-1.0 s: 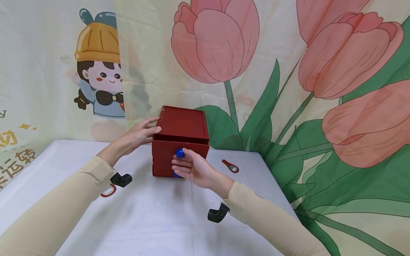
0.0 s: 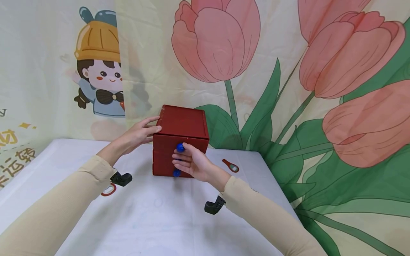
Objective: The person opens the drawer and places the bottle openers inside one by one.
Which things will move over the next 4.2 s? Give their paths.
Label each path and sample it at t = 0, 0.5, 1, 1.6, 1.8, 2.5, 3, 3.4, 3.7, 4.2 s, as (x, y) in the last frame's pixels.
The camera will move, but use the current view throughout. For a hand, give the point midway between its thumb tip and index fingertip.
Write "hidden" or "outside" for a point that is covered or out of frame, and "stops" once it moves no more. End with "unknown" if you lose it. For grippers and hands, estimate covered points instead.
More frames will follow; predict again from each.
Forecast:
middle red drawer with blue knob: (167, 158) (167, 158) (167, 158) (167, 158) (167, 158) (167, 158) (167, 158) (179, 157) (181, 157) (183, 159)
right hand: (177, 148) (177, 146) (177, 145) (179, 148) (182, 151) (185, 162) (178, 162) (174, 161) stops

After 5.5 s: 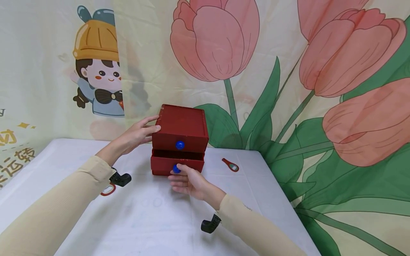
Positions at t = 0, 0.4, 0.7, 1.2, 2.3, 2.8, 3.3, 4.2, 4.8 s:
middle red drawer with blue knob: (177, 161) (177, 163) (177, 164) (176, 166) (176, 170) (176, 171) stops
right hand: (172, 169) (171, 172) (172, 174) (171, 177) (169, 185) (170, 187) (171, 189) (171, 191) (190, 194)

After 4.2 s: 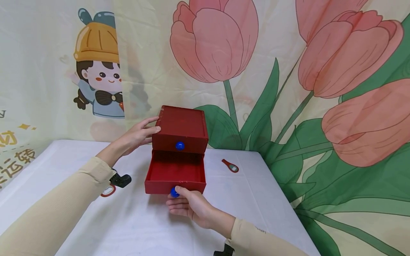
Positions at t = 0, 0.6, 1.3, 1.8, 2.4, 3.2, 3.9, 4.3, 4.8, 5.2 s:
red bottle opener: (231, 166) (231, 166) (231, 166) (231, 166) (231, 166) (229, 165) (227, 167) (226, 165) (222, 163) (215, 163)
right hand: (170, 192) (189, 194) (224, 173) (232, 164) (229, 163) (228, 166) (226, 170) (225, 167) (221, 166) (213, 166)

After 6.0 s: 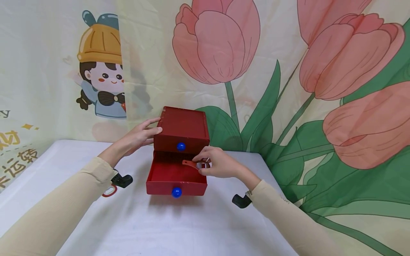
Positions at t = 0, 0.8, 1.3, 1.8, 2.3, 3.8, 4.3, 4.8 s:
red bottle opener: (196, 165) (174, 173) (168, 177) stops
right hand: (195, 168) (174, 176) (167, 178) (165, 179) (168, 173) (205, 124) (204, 127) (204, 127)

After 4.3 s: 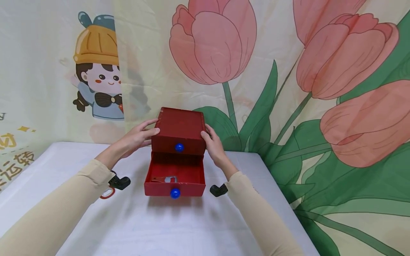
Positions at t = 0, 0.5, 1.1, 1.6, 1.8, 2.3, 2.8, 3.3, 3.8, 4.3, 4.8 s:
left hand: (156, 124) (156, 124) (140, 131) (123, 147) (118, 156) (99, 180) (90, 194) (88, 195) (86, 196) stops

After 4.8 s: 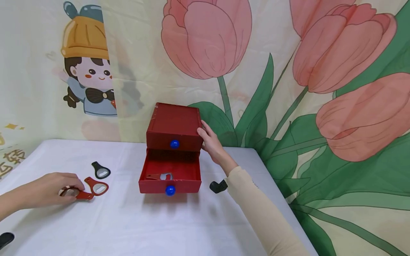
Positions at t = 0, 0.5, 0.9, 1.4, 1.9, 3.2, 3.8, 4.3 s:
red bottle opener: (76, 193) (85, 181) (101, 169) (130, 162) (159, 165) (182, 174) stops
left hand: (77, 196) (86, 184) (103, 172) (131, 167) (158, 168) (181, 176) (181, 177) (174, 172)

